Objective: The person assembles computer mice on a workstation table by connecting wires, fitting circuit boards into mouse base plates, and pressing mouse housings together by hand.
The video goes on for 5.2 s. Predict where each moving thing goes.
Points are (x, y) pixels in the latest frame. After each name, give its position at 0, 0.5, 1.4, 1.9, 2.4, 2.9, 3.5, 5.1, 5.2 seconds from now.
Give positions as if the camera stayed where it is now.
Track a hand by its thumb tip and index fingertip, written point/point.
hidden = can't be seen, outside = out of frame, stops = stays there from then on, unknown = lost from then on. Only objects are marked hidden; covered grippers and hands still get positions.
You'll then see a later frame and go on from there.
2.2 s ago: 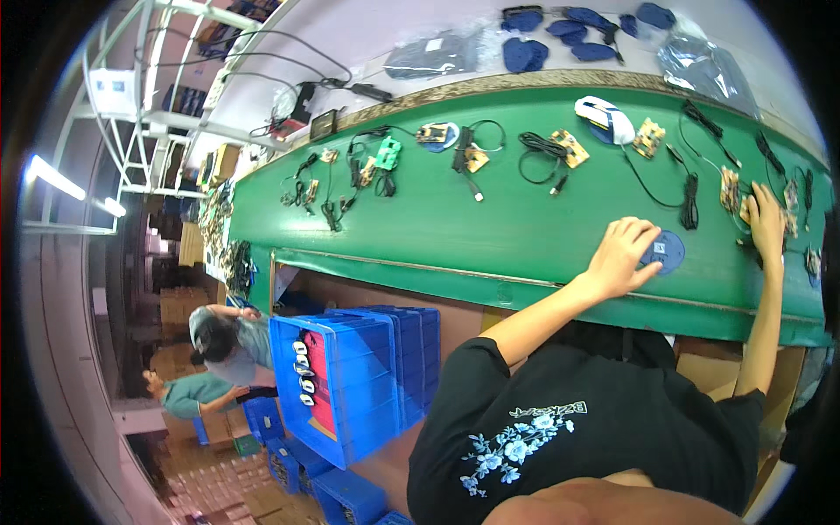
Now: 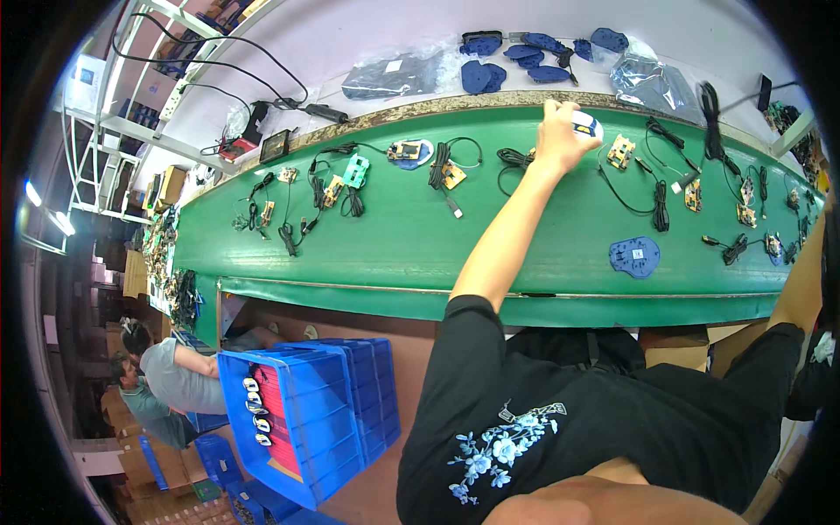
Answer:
white and blue mouse top shell: (584, 126) (414, 146) (421, 147) stops
yellow circuit board with black USB cable: hidden hidden (670, 102) (651, 314) (643, 322) (647, 317) (649, 228) (670, 233) (684, 241)
left hand: (598, 142)/(574, 107) (416, 151)/(399, 127) (613, 163)/(631, 168) (605, 301)/(608, 295) (605, 302)/(608, 300) (604, 269)/(604, 264) (608, 257)/(610, 251) (629, 275)/(626, 269) (630, 283)/(629, 276)

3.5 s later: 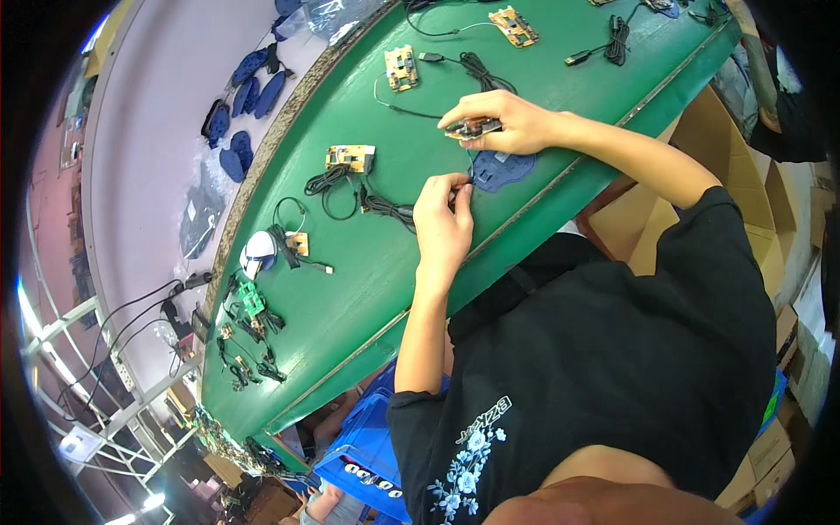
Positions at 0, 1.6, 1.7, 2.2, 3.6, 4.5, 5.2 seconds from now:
blue mouse base plate: (501, 167) (501, 167) (501, 167) (501, 167) (541, 140) (539, 137) (567, 128)
yellow circuit board with black USB cable: (472, 129) (515, 92) (534, 89) (535, 103) (536, 144) (538, 142) (551, 132)
left hand: (465, 186)/(461, 180) (509, 170)/(501, 168) (513, 181)/(507, 176) (515, 152)/(514, 146) (520, 161)/(520, 131) (531, 162)/(525, 134) (547, 160)/(530, 131)
right hand: (465, 149)/(441, 129) (515, 90)/(504, 80) (517, 92)/(506, 80) (520, 114)/(520, 102) (559, 162)/(546, 134) (556, 161)/(547, 138) (571, 134)/(555, 115)

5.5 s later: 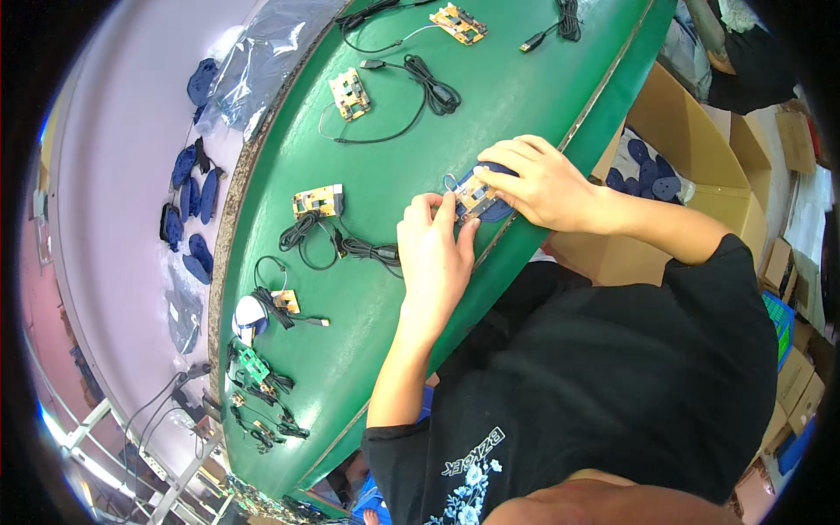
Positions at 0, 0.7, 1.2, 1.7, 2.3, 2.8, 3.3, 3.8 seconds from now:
blue mouse base plate: (487, 194) (508, 193) (509, 190) (513, 196) (515, 199) (515, 206) (523, 210) (521, 218)
yellow circuit board with black USB cable: (474, 194) (490, 202) (491, 205) (494, 210) (498, 215) (497, 224) (502, 229) (496, 243)
left hand: (471, 223)/(450, 193) (486, 217)/(467, 191) (491, 220)/(471, 189) (494, 220)/(473, 188) (496, 219)/(476, 187) (495, 219)/(474, 185) (494, 215)/(472, 179) (503, 216)/(480, 182)
right hand: (500, 194)/(484, 176) (509, 182)/(504, 167) (520, 194)/(499, 174) (505, 186)/(507, 168) (528, 189)/(509, 172) (514, 183)/(510, 167) (521, 182)/(510, 167) (523, 177)/(517, 160)

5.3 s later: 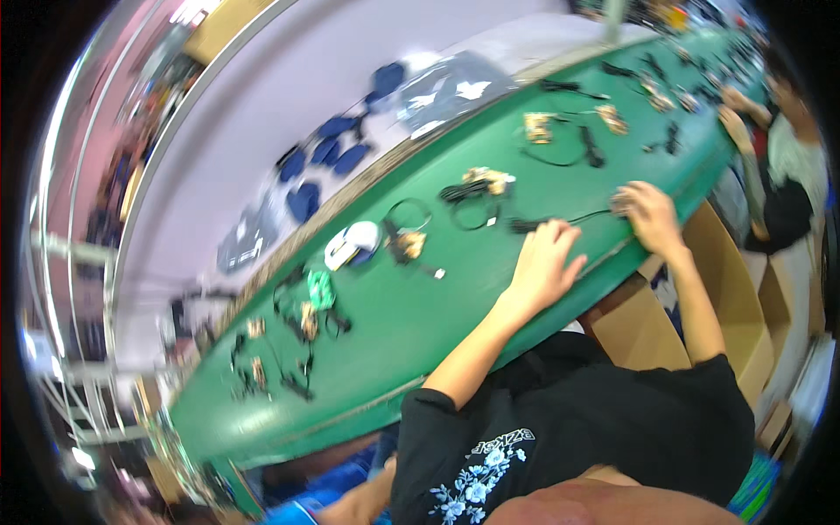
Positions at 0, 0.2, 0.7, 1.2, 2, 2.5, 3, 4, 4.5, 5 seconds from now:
white and blue mouse top shell: (352, 244) (352, 244) (353, 246) (363, 243) (166, 324) (221, 326) stops
blue mouse base plate: (630, 205) (654, 183) (647, 193) stops
yellow circuit board with black USB cable: (622, 202) (638, 174) (646, 189) stops
blue mouse base with circuit board and cable: (360, 255) (360, 255) (367, 253) (378, 250) (185, 330) (226, 329) stops
blue mouse base plate: (349, 159) (349, 159) (349, 159) (349, 159) (349, 159) (349, 159) (349, 159) (330, 180) (366, 265) (435, 289)
left hand: (574, 258)/(567, 234) (457, 307)/(453, 297) (448, 303)/(444, 299) (435, 338)/(428, 331) (398, 385)/(393, 382) (403, 388)/(397, 385) (388, 387)/(387, 382) (330, 333)/(330, 327) (399, 289)/(367, 268) (448, 307)/(428, 282)
right hand: (632, 204)/(627, 188) (618, 172)/(611, 157) (383, 263)/(337, 233) (386, 258)/(363, 226) (183, 342)/(172, 316) (222, 333)/(218, 317) (436, 262)/(436, 255) (346, 187)/(328, 175) (354, 241)/(351, 230) (293, 237)/(290, 235)

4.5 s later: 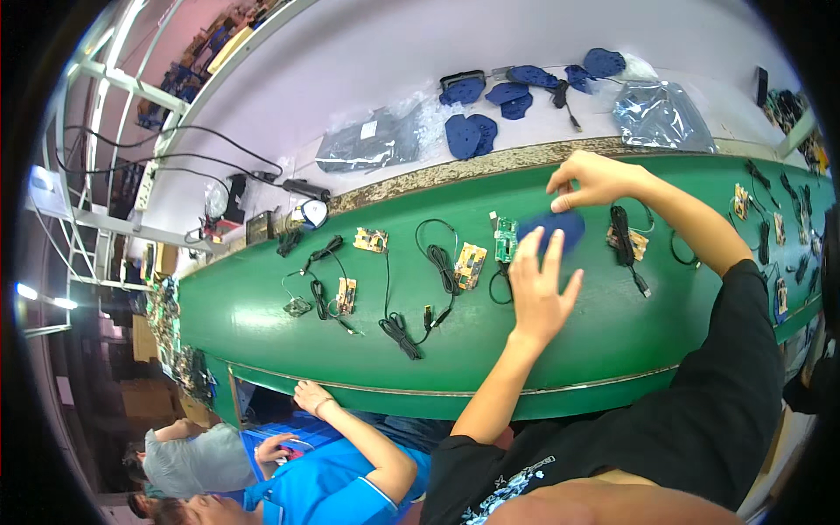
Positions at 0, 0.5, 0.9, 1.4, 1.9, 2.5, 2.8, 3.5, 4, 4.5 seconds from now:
white and blue mouse top shell: (310, 213) (310, 213) (310, 213) (310, 213) (310, 213) (310, 213) (300, 214) (309, 210) (321, 225) (253, 255)
blue mouse base with circuit board and cable: (312, 220) (312, 220) (312, 220) (312, 220) (312, 220) (312, 220) (307, 217) (312, 216) (326, 232) (267, 255)
blue mouse base plate: (553, 231) (604, 291) (600, 298) (593, 333) (595, 330) (597, 326) (603, 326) (608, 332) (601, 330) (594, 328)
small clear sensor lens: hidden hidden hidden (652, 321) (602, 326) hidden hidden hidden hidden hidden
left hand: (574, 274)/(559, 237) (606, 314)/(604, 281) (591, 323)/(597, 289) (578, 352)/(583, 324) (587, 348)/(588, 309) (322, 236)/(322, 227) (319, 202)/(318, 210) (327, 201)/(296, 212) (341, 224)/(305, 225) (262, 248)/(250, 243)
right hand: (550, 199)/(545, 184) (451, 156)/(446, 151) (606, 262)/(599, 259) (656, 321)/(659, 315) (601, 328)/(603, 321) (608, 323)/(612, 316) (611, 323)/(621, 319) (613, 323)/(623, 324) (604, 322)/(616, 322) (599, 319)/(611, 319)

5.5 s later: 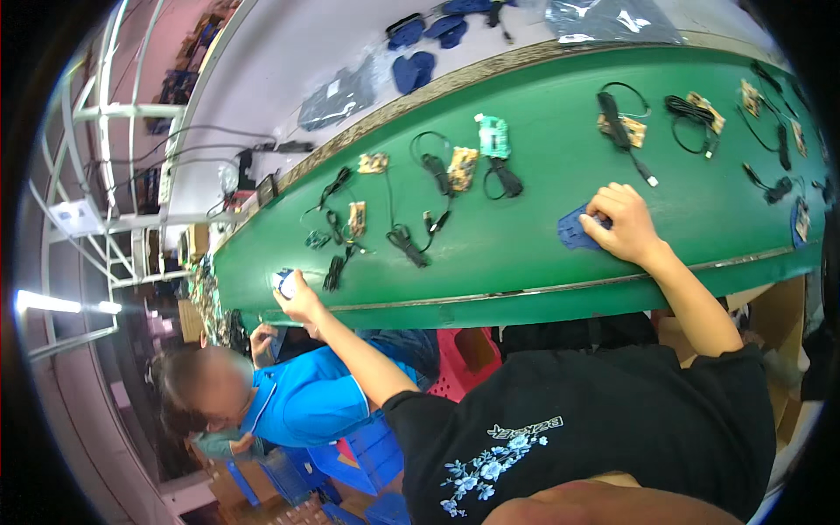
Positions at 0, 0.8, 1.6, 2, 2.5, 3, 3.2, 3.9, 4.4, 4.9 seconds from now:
white and blue mouse top shell: (285, 282) (381, 278) stops
blue mouse base with circuit board and cable: (289, 290) (308, 271) stops
yellow circuit board with black USB cable: (622, 129) (622, 129) (622, 129) (622, 129) (623, 121) (661, 40) (634, 26) (596, 264) (602, 210) (589, 194)
left hand: (293, 270)/(274, 285) (406, 271)/(358, 274) (588, 251)/(583, 197) (569, 245)/(568, 197) (596, 240)/(593, 200) (573, 219)/(571, 186) (572, 208)/(565, 171) (543, 266)/(558, 265) (548, 226)/(548, 219) (543, 239)/(551, 224)
right hand: (583, 218)/(595, 216) (592, 215)/(605, 214) (595, 229)/(594, 220) (590, 227)/(591, 217) (616, 153)/(622, 110) (653, 74)/(649, 42) (625, 73)/(622, 37) (614, 300)/(569, 234) (578, 226)/(576, 212) (572, 202)/(571, 192)

